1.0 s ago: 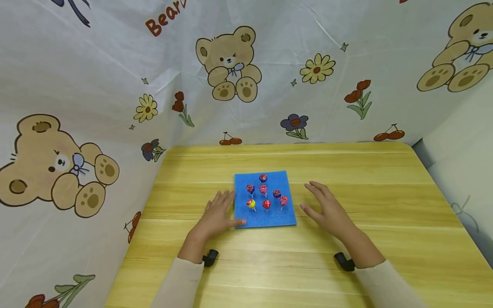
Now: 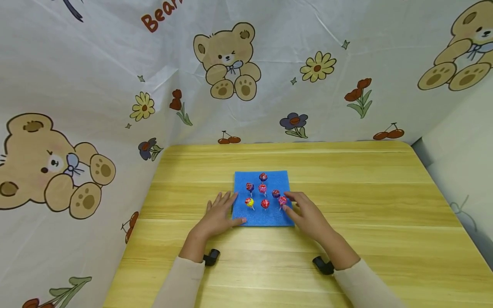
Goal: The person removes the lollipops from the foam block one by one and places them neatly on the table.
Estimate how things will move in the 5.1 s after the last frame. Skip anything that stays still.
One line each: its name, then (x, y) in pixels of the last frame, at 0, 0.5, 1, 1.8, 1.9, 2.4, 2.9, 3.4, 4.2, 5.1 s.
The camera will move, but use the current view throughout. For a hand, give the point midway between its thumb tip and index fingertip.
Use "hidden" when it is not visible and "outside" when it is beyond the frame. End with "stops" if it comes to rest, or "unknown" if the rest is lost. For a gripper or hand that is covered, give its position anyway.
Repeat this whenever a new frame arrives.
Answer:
pink lollipop: (283, 201) (281, 201) (282, 201) (283, 198) (283, 198) (288, 196) (295, 192) (298, 195) stops
right hand: (286, 201) (284, 202) (285, 202) (286, 199) (286, 199) (291, 196) (298, 192) (302, 194) (300, 198) (301, 199)

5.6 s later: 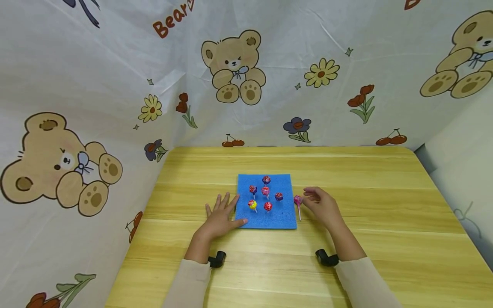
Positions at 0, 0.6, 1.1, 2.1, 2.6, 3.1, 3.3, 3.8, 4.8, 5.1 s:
purple lollipop: (279, 197) (279, 197) (279, 197) (280, 197) (281, 196) (283, 193) (285, 193) (293, 192) (306, 194) (307, 195)
right hand: (307, 195) (301, 193) (290, 196) (282, 199) (284, 197) (286, 195) (288, 194) (295, 193) (308, 193) (310, 194)

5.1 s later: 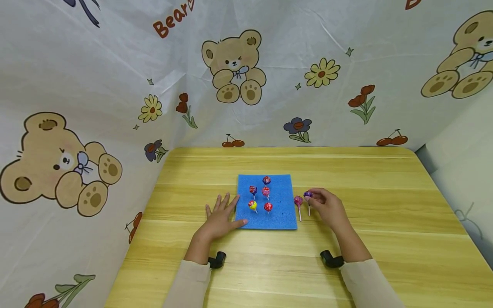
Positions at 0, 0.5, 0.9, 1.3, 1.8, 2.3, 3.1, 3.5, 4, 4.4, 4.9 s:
right hand: (311, 195) (311, 199) (311, 202) (313, 200) (317, 194) (316, 190) (295, 198) (282, 202) (273, 205) stops

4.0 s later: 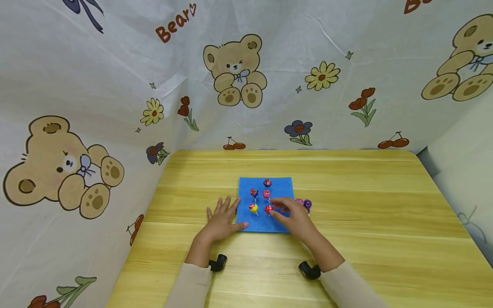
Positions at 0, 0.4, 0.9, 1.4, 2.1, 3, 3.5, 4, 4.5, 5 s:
red lollipop: (269, 210) (269, 209) (270, 208) (274, 204) (287, 202) (306, 199) (314, 199) (317, 201) stops
right hand: (273, 208) (272, 210) (272, 209) (275, 206) (290, 204) (309, 200) (318, 199) (321, 201) (321, 205) (321, 206)

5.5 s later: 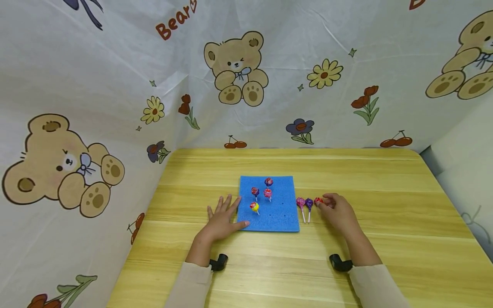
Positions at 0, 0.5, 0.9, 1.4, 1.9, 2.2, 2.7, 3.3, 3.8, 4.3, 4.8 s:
yellow lollipop: (254, 206) (254, 206) (254, 206) (254, 206) (254, 206) (254, 206) (254, 207) (255, 204) (259, 202) (271, 200) (292, 195)
right hand: (325, 200) (327, 196) (319, 195) (291, 202) (268, 208) (262, 209) (257, 210) (258, 207) (261, 205) (273, 202) (295, 197)

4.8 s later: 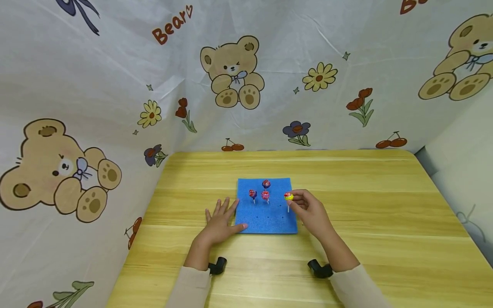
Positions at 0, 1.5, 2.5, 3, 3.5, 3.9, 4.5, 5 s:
yellow lollipop: (289, 197) (319, 199) (327, 203) (324, 204) (324, 205) (323, 206) (323, 206) hidden
right hand: (292, 199) (323, 199) (332, 205) (330, 207) (330, 206) (332, 197) (326, 192) (306, 195)

